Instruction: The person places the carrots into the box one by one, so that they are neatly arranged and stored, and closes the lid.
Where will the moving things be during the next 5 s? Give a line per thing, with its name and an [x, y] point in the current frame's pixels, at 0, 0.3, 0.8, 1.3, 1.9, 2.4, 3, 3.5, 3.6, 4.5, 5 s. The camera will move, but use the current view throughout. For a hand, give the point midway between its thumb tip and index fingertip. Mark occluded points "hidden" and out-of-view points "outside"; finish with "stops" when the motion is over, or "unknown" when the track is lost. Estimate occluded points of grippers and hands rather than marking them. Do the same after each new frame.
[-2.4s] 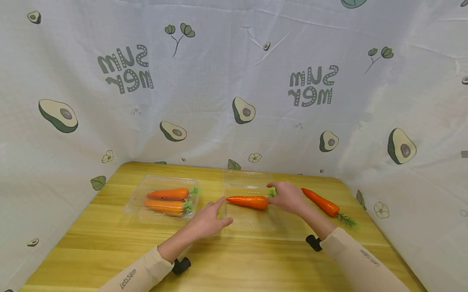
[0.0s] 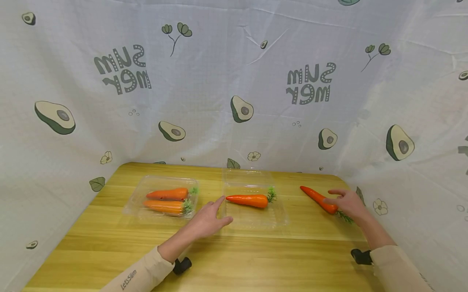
orange carrot with green leaves: [322, 201] [322, 201] [323, 202] [323, 202] [323, 201] [323, 200] [319, 195] [312, 192] [311, 191] [301, 189] [293, 190]
right hand: [336, 197] [339, 199] [342, 203] [343, 206] [342, 208] [343, 206] [338, 202] [331, 198] [329, 197] [319, 195] [311, 195]

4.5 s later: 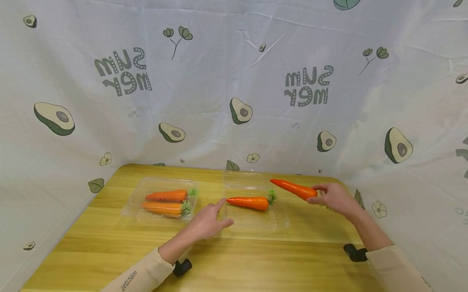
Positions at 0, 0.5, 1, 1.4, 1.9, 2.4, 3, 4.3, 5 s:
orange carrot with green leaves: [299, 191] [291, 192] [281, 194] [273, 198] [261, 203] [253, 208] [252, 210] [251, 213] [254, 214]
left hand: [238, 210] [238, 210] [238, 210] [238, 210] [238, 210] [238, 210] [238, 210] [238, 206] [239, 188]
right hand: [318, 196] [309, 197] [300, 199] [292, 202] [282, 206] [273, 209] [273, 213] [270, 212] [276, 190]

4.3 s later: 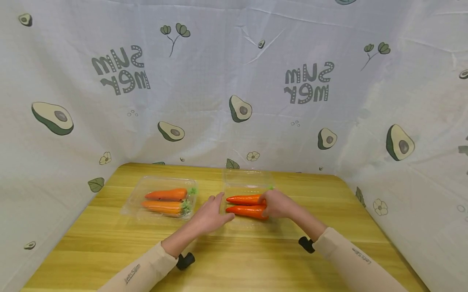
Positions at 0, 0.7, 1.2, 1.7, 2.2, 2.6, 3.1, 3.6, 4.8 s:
left hand: [237, 204] [239, 187] [235, 183] [235, 183] [236, 185] [236, 184] [236, 183] [234, 175] [235, 167]
right hand: [270, 211] [275, 189] [284, 183] [286, 184] [283, 186] [283, 186] [285, 183] [286, 179] [291, 172]

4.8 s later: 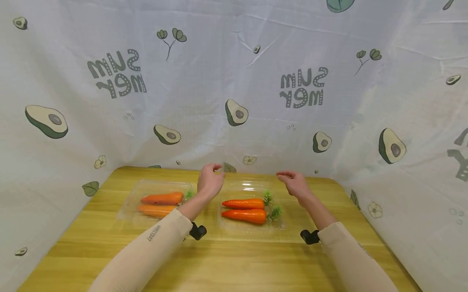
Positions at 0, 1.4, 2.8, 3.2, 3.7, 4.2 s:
clear plastic box with hinged lid: [250, 197] [251, 203] [252, 207] stops
left hand: [231, 170] [230, 187] [228, 207] [227, 211] stops
right hand: [286, 175] [291, 188] [292, 208] [291, 211] stops

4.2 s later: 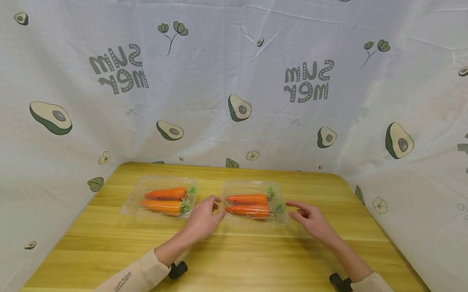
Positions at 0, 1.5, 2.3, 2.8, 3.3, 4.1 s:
left hand: [232, 208] [237, 223] stops
right hand: [296, 210] [294, 221] stops

